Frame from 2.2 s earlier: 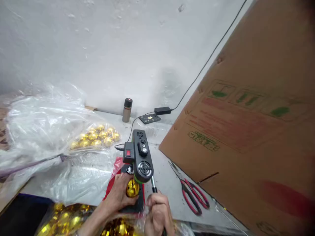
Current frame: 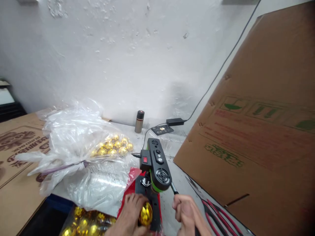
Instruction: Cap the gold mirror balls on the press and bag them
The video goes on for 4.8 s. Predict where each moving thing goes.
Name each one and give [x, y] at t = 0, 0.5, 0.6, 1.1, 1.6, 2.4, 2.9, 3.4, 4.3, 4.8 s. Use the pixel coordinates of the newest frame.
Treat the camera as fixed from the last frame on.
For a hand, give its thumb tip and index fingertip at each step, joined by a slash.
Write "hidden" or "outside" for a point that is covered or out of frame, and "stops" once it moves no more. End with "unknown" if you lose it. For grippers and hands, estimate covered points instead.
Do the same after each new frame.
press lever with black grip: [181, 202] [179, 205] [179, 206] [177, 209] [184, 204] [184, 209] [177, 211] [176, 212] [175, 213] [171, 215]
gold mirror ball: hidden hidden hidden [117, 173] [126, 179] [147, 202] [148, 202] [148, 202] [148, 202] [148, 199]
left hand: [146, 226]/[149, 203] [111, 159]/[116, 154] [113, 156]/[118, 154] [118, 170]/[120, 167] [128, 177]/[126, 173] [151, 208]/[148, 192] stops

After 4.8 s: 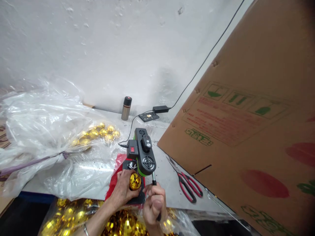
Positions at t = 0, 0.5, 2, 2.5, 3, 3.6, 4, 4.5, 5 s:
press lever with black grip: [156, 191] [167, 187] hidden [166, 187] [167, 187] [163, 188] [161, 189] stops
gold mirror ball: [135, 181] [125, 187] hidden hidden hidden hidden hidden hidden hidden
gold mirror ball: hidden hidden [86, 144] [112, 170] [130, 181] [134, 183] stops
left hand: [136, 189]/[136, 176] [131, 197]/[128, 180] [88, 143]/[88, 142] [112, 167]/[112, 164] [132, 189]/[130, 173] [136, 188]/[136, 175] [135, 188]/[136, 177] stops
right hand: [157, 201]/[148, 206] [168, 181]/[163, 198] unknown

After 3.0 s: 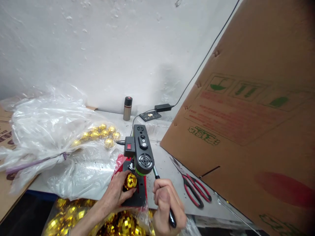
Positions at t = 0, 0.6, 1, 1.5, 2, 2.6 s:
left hand: [132, 190]/[130, 174] [136, 189]/[136, 176] [136, 189]/[136, 177] [136, 190]/[136, 179] [137, 190]/[135, 179] [138, 190]/[136, 179]
right hand: [163, 189]/[156, 205] [161, 194]/[152, 209] [160, 198]/[150, 207] [160, 201]/[150, 208] [161, 204]/[149, 208] unknown

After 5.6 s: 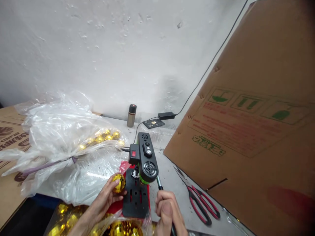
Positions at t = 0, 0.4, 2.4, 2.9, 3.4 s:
gold mirror ball: [118, 183] [121, 184] [138, 192] stops
left hand: [119, 179]/[120, 174] [124, 182]/[121, 173] [140, 199]/[139, 185] [137, 201]/[140, 186] [138, 201]/[140, 187]

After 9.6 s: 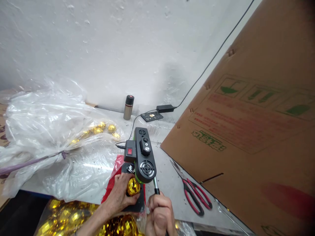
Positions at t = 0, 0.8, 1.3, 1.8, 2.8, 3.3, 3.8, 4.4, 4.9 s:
press lever with black grip: [159, 201] [158, 200] [152, 200] [164, 200] hidden hidden hidden [167, 200] [166, 200]
gold mirror ball: [133, 187] [133, 186] [134, 186] [123, 225] hidden hidden hidden hidden hidden
gold mirror ball: [74, 142] [74, 142] [74, 142] [74, 142] [72, 143] [84, 146] [110, 175] [122, 181] [131, 188]
left hand: [134, 194]/[135, 181] [134, 193]/[135, 182] [135, 195]/[135, 181] [122, 235]/[125, 207] [77, 149]/[81, 144] [88, 150]/[88, 145] [110, 169]/[115, 167] [125, 182]/[122, 173] [134, 196]/[130, 177]
right hand: [163, 211]/[150, 220] [162, 212]/[150, 219] [154, 213]/[143, 217] [166, 200]/[157, 216] unknown

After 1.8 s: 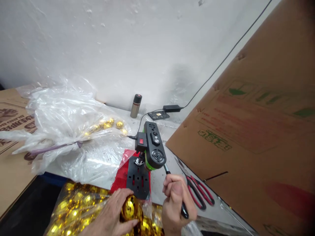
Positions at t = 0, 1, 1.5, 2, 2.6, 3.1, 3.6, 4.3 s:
press lever with black grip: [173, 184] hidden hidden hidden [176, 182] [175, 183] [173, 184] [166, 185]
gold mirror ball: [87, 135] [86, 135] [96, 138] [122, 163] [132, 171] [139, 177] stops
left hand: [130, 217]/[133, 194] [89, 141]/[93, 137] [99, 142]/[98, 138] [121, 159]/[123, 159] [134, 172]/[129, 165] [140, 186]/[136, 170] [141, 184]/[141, 173] [142, 185]/[142, 173]

